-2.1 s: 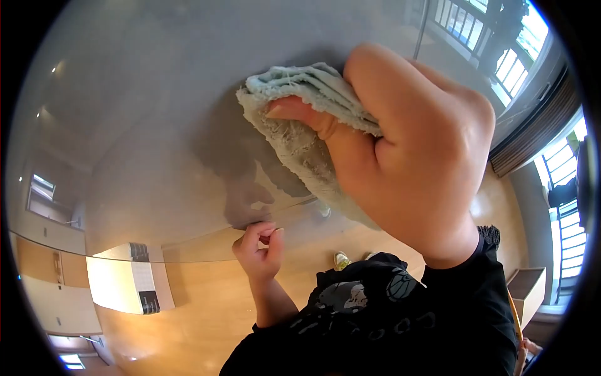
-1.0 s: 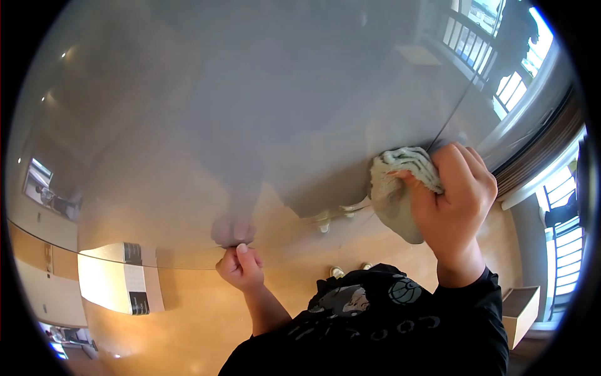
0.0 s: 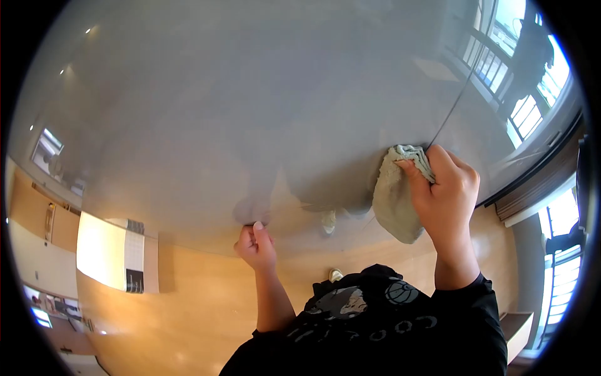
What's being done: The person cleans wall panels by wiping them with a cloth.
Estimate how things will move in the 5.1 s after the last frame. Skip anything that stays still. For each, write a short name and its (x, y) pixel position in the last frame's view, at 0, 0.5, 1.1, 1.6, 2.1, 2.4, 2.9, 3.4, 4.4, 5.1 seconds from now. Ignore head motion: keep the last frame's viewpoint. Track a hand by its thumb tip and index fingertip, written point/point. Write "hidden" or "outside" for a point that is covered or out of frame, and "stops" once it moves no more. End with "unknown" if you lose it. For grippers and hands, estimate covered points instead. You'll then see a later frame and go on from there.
light green cleaning cloth: (396, 194) (350, 170) (373, 178) (386, 165) (395, 165) (390, 141) (388, 153) (438, 140) (399, 139) (395, 145)
left hand: (256, 223)/(265, 235) (301, 287)/(301, 291) (310, 304)/(309, 307) (300, 298)/(297, 303) (299, 289)/(298, 293) (306, 294)/(304, 296) (300, 304)/(301, 309) (314, 305)/(314, 307) (302, 300)/(302, 303) (311, 302)/(311, 306)
right hand: (401, 162)/(434, 178) (349, 136)/(378, 150) (376, 142)/(391, 153) (391, 129)/(410, 147) (400, 133)/(418, 149) (396, 96)/(419, 116) (396, 115)/(418, 115) (454, 93)/(464, 79) (399, 93)/(421, 109) (396, 100)/(421, 123)

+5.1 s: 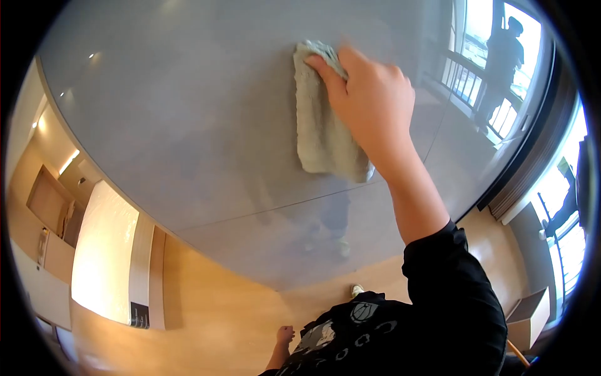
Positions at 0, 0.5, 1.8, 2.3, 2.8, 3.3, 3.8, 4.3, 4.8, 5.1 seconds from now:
light green cleaning cloth: (323, 118) (314, 82) (344, 168) (349, 221) (312, 275) (297, 278) (137, 172) (60, 227) (82, 274) (125, 301)
left hand: (292, 326)/(293, 329) (300, 337)/(303, 341) (294, 343)/(294, 347) (287, 322)/(289, 325) (306, 279)/(300, 267) (288, 270)/(268, 264) (97, 118)/(96, 155) (37, 184)/(38, 230) (51, 225)/(55, 265) (75, 261)/(87, 295)
right hand: (312, 61)/(354, 85) (294, 35)/(331, 36) (342, 127)/(369, 139) (348, 201)/(371, 208) (310, 272)/(325, 263) (322, 278)/(325, 267) (439, 173)/(434, 173) (475, 173)/(486, 166) (479, 189)/(488, 183) (469, 208)/(480, 205)

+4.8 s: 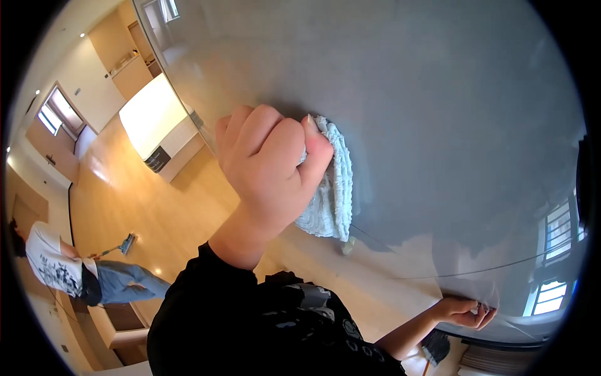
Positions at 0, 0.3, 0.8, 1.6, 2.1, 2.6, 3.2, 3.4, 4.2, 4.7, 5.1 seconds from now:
light green cleaning cloth: (329, 180) (328, 209) (317, 204) (303, 176) (314, 188) (298, 174) (294, 187) (269, 143) (289, 183) (285, 182) (284, 137)
left hand: (305, 116)/(289, 147) (300, 153)/(286, 179) (297, 146)/(285, 178) (274, 113)/(263, 144) (283, 128)/(277, 159) (260, 104)/(253, 138) (254, 123)/(246, 151) (223, 73)/(221, 105) (250, 128)/(249, 151) (247, 117)/(243, 136) (246, 68)/(240, 93)
right hand: (478, 302)/(484, 306) (464, 308)/(469, 313) (474, 306)/(479, 309) (476, 309)/(479, 309) (477, 310)/(479, 309) (476, 312)/(478, 311) (474, 314)/(477, 312) (477, 313)/(478, 310) (478, 307)/(479, 307) (475, 305)/(477, 304) (479, 312)/(481, 312)

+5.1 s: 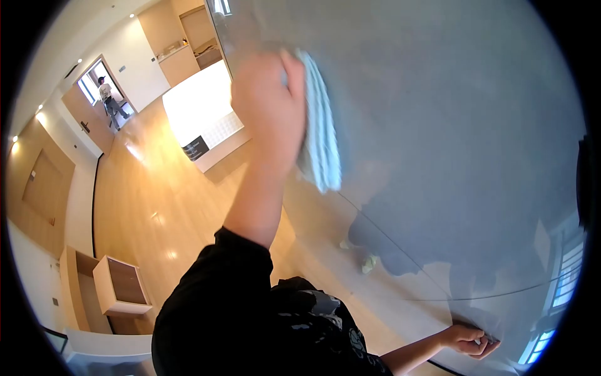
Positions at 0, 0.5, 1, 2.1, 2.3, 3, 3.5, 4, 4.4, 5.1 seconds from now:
light green cleaning cloth: (318, 124) (302, 123) (282, 92) (344, 153) (347, 134) (328, 124) (329, 158) (331, 167) (348, 180) (307, 242)
left hand: (289, 55)/(282, 79) (269, 51)/(263, 74) (252, 21)/(242, 47) (327, 74)/(316, 100) (324, 57)/(313, 83) (308, 52)/(297, 79) (307, 87)/(297, 112) (314, 90)/(304, 116) (334, 104)/(319, 131) (308, 177)/(292, 204)
right hand: (484, 333)/(485, 334) (481, 328)/(482, 327) (480, 329)/(482, 328) (475, 322)/(477, 321) (474, 323)/(476, 322) (474, 324)/(476, 324) (470, 326)/(473, 325) (469, 330)/(474, 329) (467, 327)/(471, 326) (446, 355)/(453, 352)

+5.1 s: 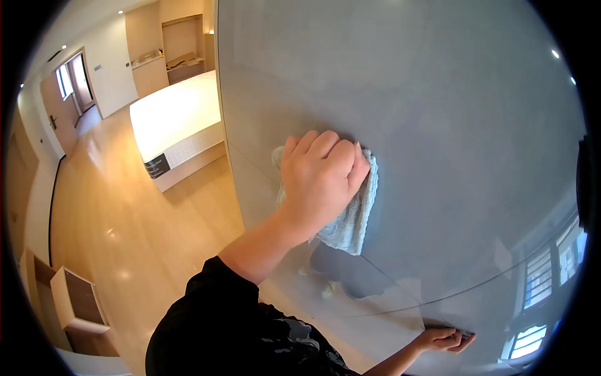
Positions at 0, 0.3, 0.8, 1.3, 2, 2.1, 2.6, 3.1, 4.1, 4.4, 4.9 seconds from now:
light green cleaning cloth: (350, 205) (342, 220) (324, 127) (311, 94) (322, 111) (320, 94) (333, 107) (316, 102) (301, 116) (296, 86) (321, 124)
left hand: (353, 148)/(341, 168) (342, 172)/(329, 192) (326, 52)/(314, 64) (320, 13)/(303, 25) (325, 36)/(303, 46) (324, 18)/(304, 32) (332, 36)/(317, 51) (312, 40)/(298, 56) (296, 58)/(285, 73) (293, 29)/(283, 45) (320, 66)/(308, 77)
right hand: (455, 332)/(459, 329) (448, 331)/(453, 329) (444, 325)/(447, 324) (451, 333)/(455, 330) (455, 322)/(458, 320) (454, 323)/(458, 320) (455, 323)/(458, 322) (457, 321)/(460, 319) (457, 319)/(462, 318) (454, 317)/(460, 316) (452, 312)/(457, 311)

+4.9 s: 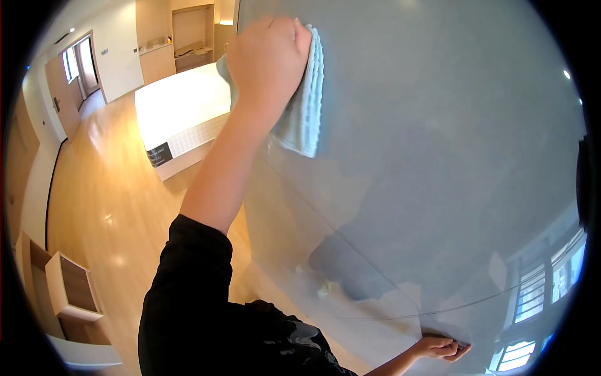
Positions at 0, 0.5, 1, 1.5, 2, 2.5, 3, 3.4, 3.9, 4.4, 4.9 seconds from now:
light green cleaning cloth: (301, 96) (258, 85) (248, 67) (245, 60) (252, 93) (281, 193) (273, 169) (356, 326) (375, 349) (373, 358) (377, 362)
left hand: (299, 21)/(284, 37) (254, 6)/(241, 23) outside/(229, 13) outside/(222, 9) (236, 25)/(226, 47) (274, 131)/(262, 154) (274, 113)/(257, 134) (370, 301)/(344, 304) (388, 349)/(376, 339) (377, 360)/(378, 349) (380, 359)/(383, 352)
right hand: (452, 341)/(457, 339) (453, 358)/(459, 354) (463, 356)/(471, 352) (472, 358)/(479, 352) (464, 353)/(469, 350) (464, 364)/(468, 360) (466, 357)/(469, 359) (339, 341)/(394, 317) (366, 352)/(378, 344) (375, 359)/(383, 358) (383, 363)/(391, 362)

